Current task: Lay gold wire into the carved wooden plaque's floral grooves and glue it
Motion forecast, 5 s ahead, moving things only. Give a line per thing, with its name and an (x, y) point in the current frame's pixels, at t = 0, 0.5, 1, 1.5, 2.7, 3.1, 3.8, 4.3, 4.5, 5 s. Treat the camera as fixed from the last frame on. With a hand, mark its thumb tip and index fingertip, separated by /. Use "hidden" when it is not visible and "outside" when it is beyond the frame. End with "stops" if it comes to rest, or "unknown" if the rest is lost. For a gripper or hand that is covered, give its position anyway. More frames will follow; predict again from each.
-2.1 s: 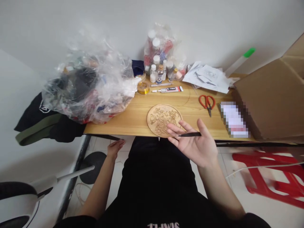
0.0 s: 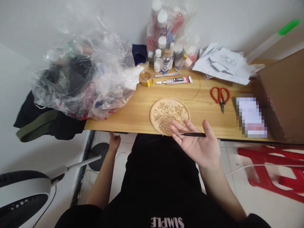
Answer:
black tweezers: (193, 134) (201, 122) (211, 113) (202, 101) (185, 99) (180, 110) (182, 101) (179, 111) (179, 112) (178, 94)
right hand: (204, 117)/(186, 120) (211, 108)/(196, 108) (224, 101)/(209, 100) (213, 84)/(190, 87) (182, 103)/(175, 101) (175, 113)/(169, 110) (179, 106)/(170, 104) (173, 119)/(169, 112) (172, 121)/(170, 113) (183, 98)/(170, 98)

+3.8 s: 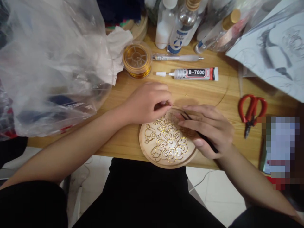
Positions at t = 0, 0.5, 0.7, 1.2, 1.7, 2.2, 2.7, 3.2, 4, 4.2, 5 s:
black tweezers: (199, 133) (187, 140) (185, 141) (195, 120) (220, 107) (251, 95) (216, 127) (198, 131) (188, 134) (199, 129) (199, 130)
round carved wooden plaque: (169, 137) (168, 137) (169, 137) (170, 137) (173, 142) (168, 137) (172, 135) stops
left hand: (168, 106)/(169, 108) (170, 106)/(168, 109) (170, 106)/(168, 110) (172, 107)/(168, 109) (176, 107)/(170, 108) (185, 109)/(174, 106) (184, 102)/(180, 104) (183, 100)/(175, 103) (187, 102)/(177, 103) (185, 101)/(176, 102) (182, 101)/(176, 103)
right hand: (191, 143)/(174, 129) (174, 153)/(169, 136) (171, 154)/(170, 135) (205, 136)/(177, 120) (242, 106)/(204, 107) (282, 89)/(239, 88) (197, 125)/(188, 118) (184, 133)/(179, 131) (175, 145)/(177, 134) (187, 143)/(179, 126) (186, 131)/(181, 131)

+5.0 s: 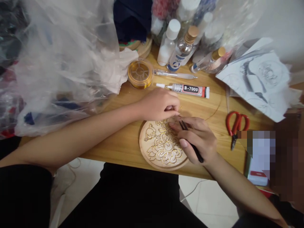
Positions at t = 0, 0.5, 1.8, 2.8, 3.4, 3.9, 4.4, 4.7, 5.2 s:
black tweezers: (191, 141) (182, 145) (216, 129) (197, 137) (191, 139) (189, 141) (193, 143) (192, 139) (209, 133)
right hand: (180, 141)/(175, 140) (169, 147)/(173, 142) (213, 133)/(198, 132) (187, 148)/(178, 136) (180, 151)/(172, 136) (178, 154)/(171, 138) (184, 153)/(174, 140) (183, 150)/(174, 136) (194, 132)/(189, 123)

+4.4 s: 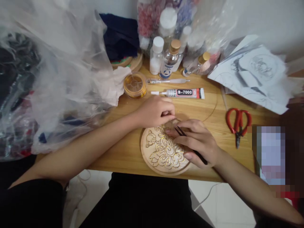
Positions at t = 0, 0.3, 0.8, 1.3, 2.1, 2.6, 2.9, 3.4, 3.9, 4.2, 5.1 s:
black tweezers: (191, 145) (190, 142) (205, 134) (222, 147) (192, 144) (185, 145) (187, 143) (186, 146) (182, 149) (182, 147) (189, 145)
left hand: (174, 116)/(170, 119) (175, 117)/(170, 118) (172, 116)/(170, 118) (178, 113)/(173, 114) (179, 116)/(174, 117) stops
right hand: (183, 156)/(173, 144) (182, 153)/(173, 140) (190, 134)/(185, 127) (205, 138)/(199, 137) (180, 146)/(177, 146) (174, 146)/(171, 145) (176, 147)/(172, 143) (177, 147)/(170, 147) (175, 149)/(169, 148) (176, 149)/(169, 146) (180, 149)/(172, 143)

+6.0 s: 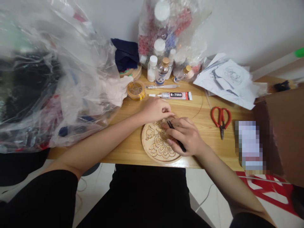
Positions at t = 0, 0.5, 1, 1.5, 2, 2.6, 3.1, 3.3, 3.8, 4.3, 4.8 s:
black tweezers: (176, 136) (185, 128) (178, 135) (182, 132) (177, 138) (185, 133) (180, 134) (179, 135) (175, 137) (178, 134) (190, 122)
right hand: (169, 139)/(165, 135) (176, 131)/(171, 128) (169, 137)/(164, 134) (174, 131)/(171, 134) (170, 135)/(170, 139) (178, 132)/(175, 135) (173, 134)/(171, 136) (171, 134)/(170, 137) (169, 135)/(168, 137) (172, 134)/(168, 135) (179, 124)/(174, 124)

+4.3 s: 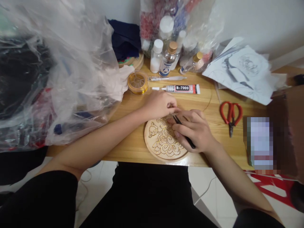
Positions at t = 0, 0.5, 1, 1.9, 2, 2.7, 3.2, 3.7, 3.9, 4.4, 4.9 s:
black tweezers: (184, 132) (200, 119) (190, 127) (193, 127) (198, 123) (186, 132) (179, 135) (189, 122) (191, 120) (180, 136) (191, 129)
right hand: (178, 132)/(173, 132) (187, 121)/(181, 121) (182, 127)/(176, 129) (183, 126)/(177, 126) (187, 124)/(179, 124) (179, 130)/(176, 134) (174, 133)/(173, 136) (178, 127)/(172, 121) (180, 127)/(175, 120) (172, 135)/(169, 135) (182, 131)/(175, 127)

